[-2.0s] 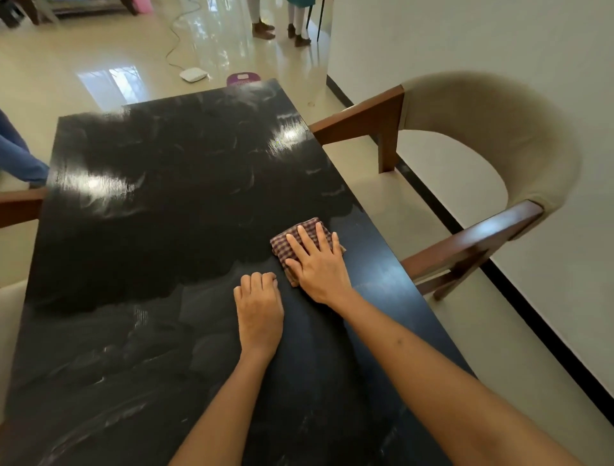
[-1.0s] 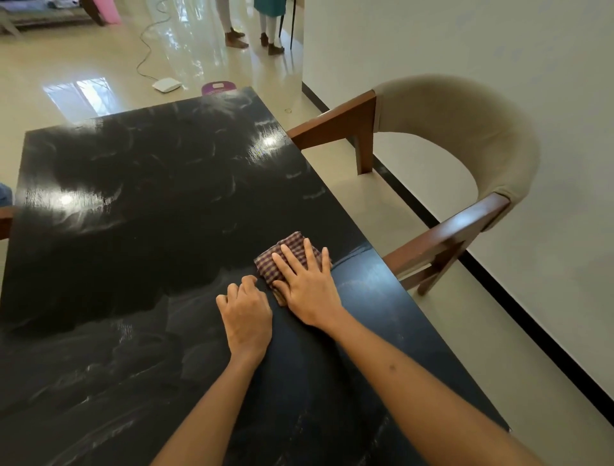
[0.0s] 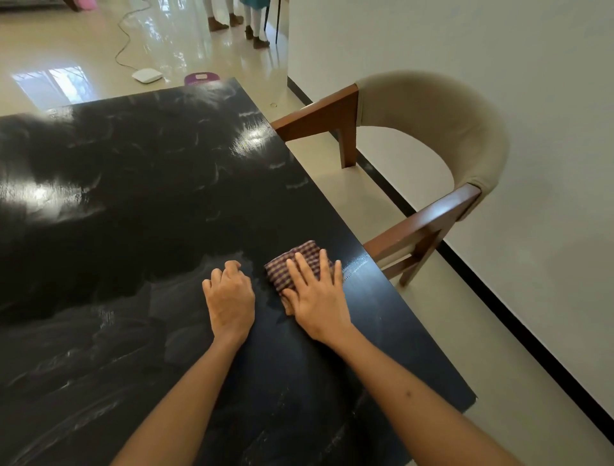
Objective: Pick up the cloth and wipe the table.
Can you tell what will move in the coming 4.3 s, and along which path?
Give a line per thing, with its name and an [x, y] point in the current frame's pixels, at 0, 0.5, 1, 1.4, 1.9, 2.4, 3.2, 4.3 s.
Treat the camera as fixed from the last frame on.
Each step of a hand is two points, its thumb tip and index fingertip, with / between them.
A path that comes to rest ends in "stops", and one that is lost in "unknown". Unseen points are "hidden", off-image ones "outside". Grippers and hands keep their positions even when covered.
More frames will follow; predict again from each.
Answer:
checkered cloth: [296, 268] [345, 269] [331, 294] [384, 300] [324, 352] [421, 335] [432, 382] outside
left hand: [238, 278]/[236, 273] [237, 276]/[236, 274] [236, 275]/[236, 271] [237, 274]/[237, 273] [243, 298]/[241, 293] [250, 364]/[247, 364] [248, 385]/[246, 375] [137, 458]/[139, 447]
right hand: [288, 289]/[293, 263] [332, 283]/[339, 256] [320, 315]/[326, 286] [368, 308]/[382, 282] [307, 373]/[308, 340] [409, 339]/[413, 310] [411, 398]/[410, 362] outside

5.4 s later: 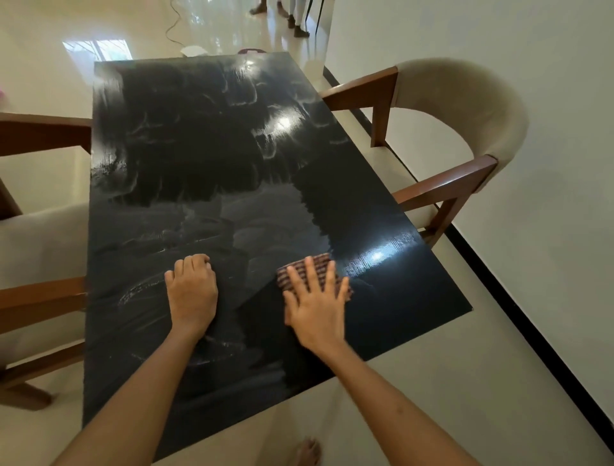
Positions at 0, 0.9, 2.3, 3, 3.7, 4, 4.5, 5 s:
checkered cloth: [309, 277] [275, 255] [306, 205] [264, 193] [203, 190] [156, 206] [213, 205] [92, 214]
left hand: [203, 269]/[202, 266] [197, 247]/[195, 253] [191, 242]/[192, 250] [191, 238]/[193, 248] [176, 229]/[182, 243] [116, 259]/[130, 270] [122, 297]/[125, 309] [127, 305]/[127, 311]
right hand: [288, 293]/[293, 269] [257, 271]/[257, 250] [285, 206]/[294, 192] [247, 203]/[249, 186] [182, 201]/[186, 183] [138, 218]/[137, 200] [184, 203]/[204, 190] [72, 230]/[75, 211]

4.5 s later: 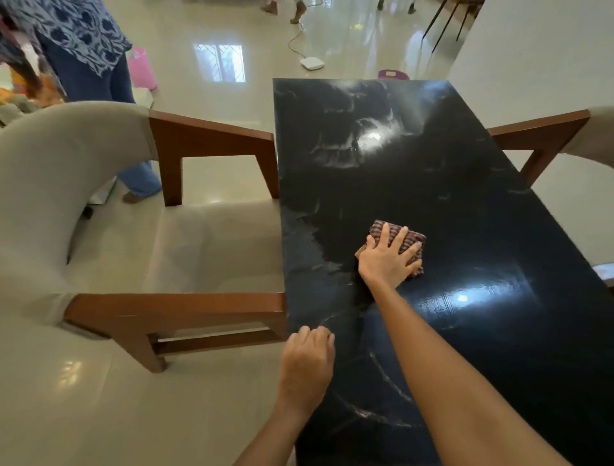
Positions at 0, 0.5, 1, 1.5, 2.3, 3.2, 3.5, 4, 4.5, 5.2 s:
checkered cloth: [395, 245] [290, 234] [395, 277] [294, 293] [354, 321] [432, 364] [320, 387] [459, 418] [347, 447] outside
left hand: [330, 333]/[326, 343] [329, 340]/[327, 346] [320, 339]/[319, 346] [269, 344]/[267, 338] [266, 342]/[266, 337] [289, 331]/[288, 325] [280, 334]/[278, 329] [291, 375]/[288, 366] [297, 390]/[293, 381] [371, 421]/[364, 409]
right hand: [369, 238]/[385, 227] [273, 247]/[274, 228] [373, 276]/[386, 260] [277, 311]/[278, 287] [328, 328]/[338, 305] [399, 361]/[415, 340] [285, 410]/[293, 373] [429, 420]/[442, 390] outside/[321, 426] outside

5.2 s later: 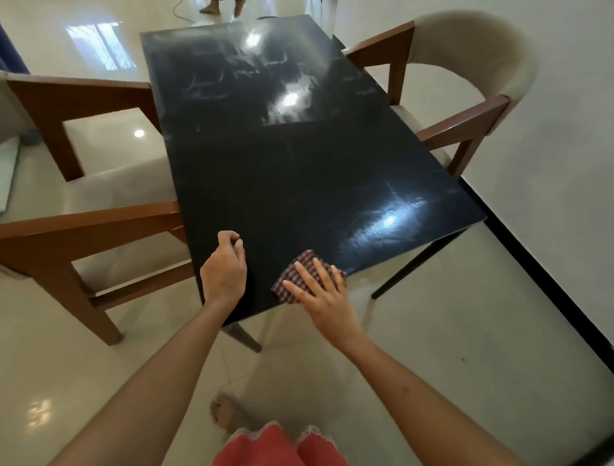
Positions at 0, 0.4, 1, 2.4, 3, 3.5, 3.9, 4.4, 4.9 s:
checkered cloth: [304, 276] [414, 269] [515, 215] [522, 22] [440, 18] [419, 15] [405, 24] [378, 25] [374, 19]
left hand: [237, 241]/[235, 238] [330, 235]/[323, 225] [523, 155]/[508, 150] [501, 24]/[492, 16] [438, 24]/[428, 13] [430, 15]/[415, 9] [421, 22]/[406, 17] [389, 20]/[377, 14] [383, 10]/[371, 5]
right hand: [308, 303]/[288, 282] [431, 293]/[417, 268] [556, 183]/[533, 197] [550, 4]/[540, 3] outside outside outside outside outside

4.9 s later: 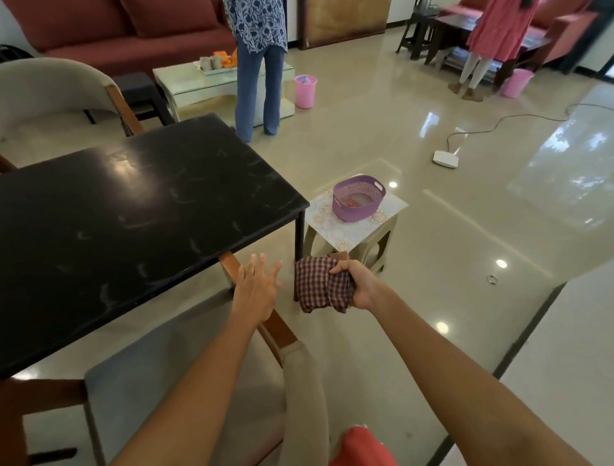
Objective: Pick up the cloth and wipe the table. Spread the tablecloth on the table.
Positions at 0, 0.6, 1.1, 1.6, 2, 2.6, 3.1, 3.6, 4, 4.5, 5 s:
checkered cloth: [324, 283] [370, 233] [391, 196] [378, 164] [372, 157] [357, 207] stops
purple plastic basket: [358, 198] [358, 198] [358, 198] [358, 198] [358, 198] [358, 198] [358, 198] [358, 198] [358, 198] [354, 210] [355, 208]
left hand: [279, 279]/[278, 257] [344, 227]/[337, 211] [370, 188]/[363, 174] [365, 156]/[358, 146] [363, 155]/[352, 147] [371, 191]/[357, 186] [372, 172]/[360, 176] [379, 167]/[373, 173] [380, 180]/[384, 187] [376, 190]/[377, 194] [376, 189]/[376, 192]
right hand: [331, 276]/[326, 271] [389, 220]/[384, 218] [412, 180]/[404, 180] [396, 145]/[388, 145] [391, 137]/[382, 139] [364, 186]/[363, 190] [355, 166]/[354, 171] [351, 162]/[355, 163] [344, 172]/[344, 177] [349, 179]/[338, 184] [351, 177]/[349, 182]

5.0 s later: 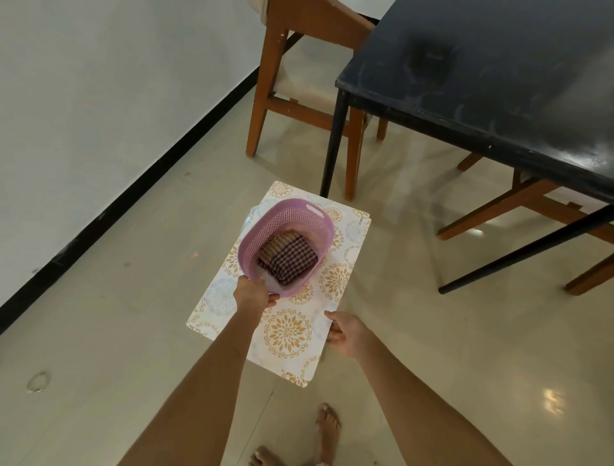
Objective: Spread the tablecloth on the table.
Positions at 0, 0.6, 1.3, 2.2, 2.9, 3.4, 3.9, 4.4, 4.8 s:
white floral table mat: [283, 288] [317, 278] [372, 219] [284, 259] [289, 263] [303, 227] [359, 147] [483, 91] [536, 65]
left hand: [259, 280]/[257, 277] [254, 286]/[253, 282] [289, 293]/[278, 290] [227, 288]/[200, 264] [226, 286]/[199, 268] [227, 255]/[201, 234] [281, 181]/[266, 161] [439, 106]/[437, 84] [500, 54]/[509, 32]
right hand: [320, 317]/[322, 321] [367, 307]/[369, 297] [396, 236]/[416, 215] [334, 296]/[338, 284] [354, 297]/[355, 299] [387, 263]/[383, 263] [490, 190]/[491, 189] outside outside

